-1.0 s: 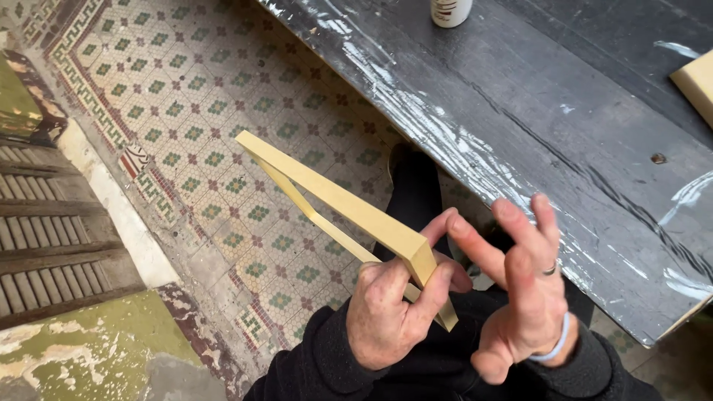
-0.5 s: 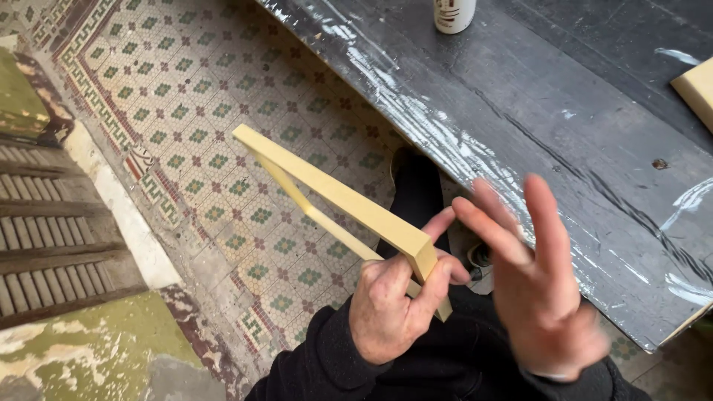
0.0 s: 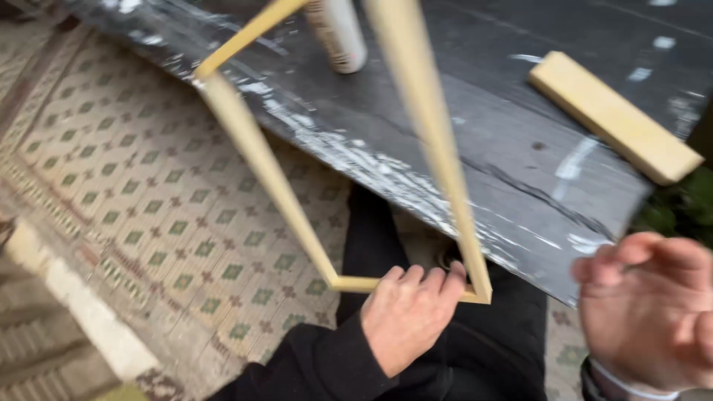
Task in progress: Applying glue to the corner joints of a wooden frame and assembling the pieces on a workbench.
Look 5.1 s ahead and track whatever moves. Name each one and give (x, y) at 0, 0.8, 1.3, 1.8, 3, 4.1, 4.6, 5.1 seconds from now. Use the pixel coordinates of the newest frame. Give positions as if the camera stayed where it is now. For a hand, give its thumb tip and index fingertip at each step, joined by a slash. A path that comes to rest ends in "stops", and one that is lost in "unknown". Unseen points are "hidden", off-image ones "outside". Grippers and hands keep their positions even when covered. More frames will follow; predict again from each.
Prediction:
thin rectangular wooden frame: (356, 156) (450, 105) stops
left hand: (443, 289)/(448, 267) (468, 192)/(472, 157) (255, 295)/(266, 191) (194, 287)/(214, 205) (204, 271)/(221, 200) (372, 277)/(385, 279) (353, 256)/(369, 306) (282, 139)/(303, 143)
right hand: (698, 329)/(648, 261) (629, 266)/(541, 211) (325, 333)/(314, 228) (250, 338)/(243, 248) (268, 324)/(260, 247) (375, 290)/(382, 391) (361, 309)/(364, 379) (384, 237)/(396, 262)

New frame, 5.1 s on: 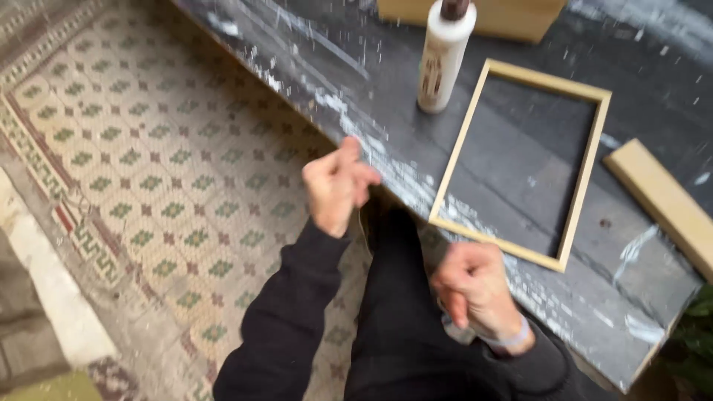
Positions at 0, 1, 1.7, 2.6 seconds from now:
left hand: (359, 147)/(370, 155) (446, 10)/(445, 1) (450, 12)/outside outside
right hand: (446, 265)/(446, 292) (446, 293)/(433, 321) (437, 296)/(427, 321) (621, 243)/(646, 217)

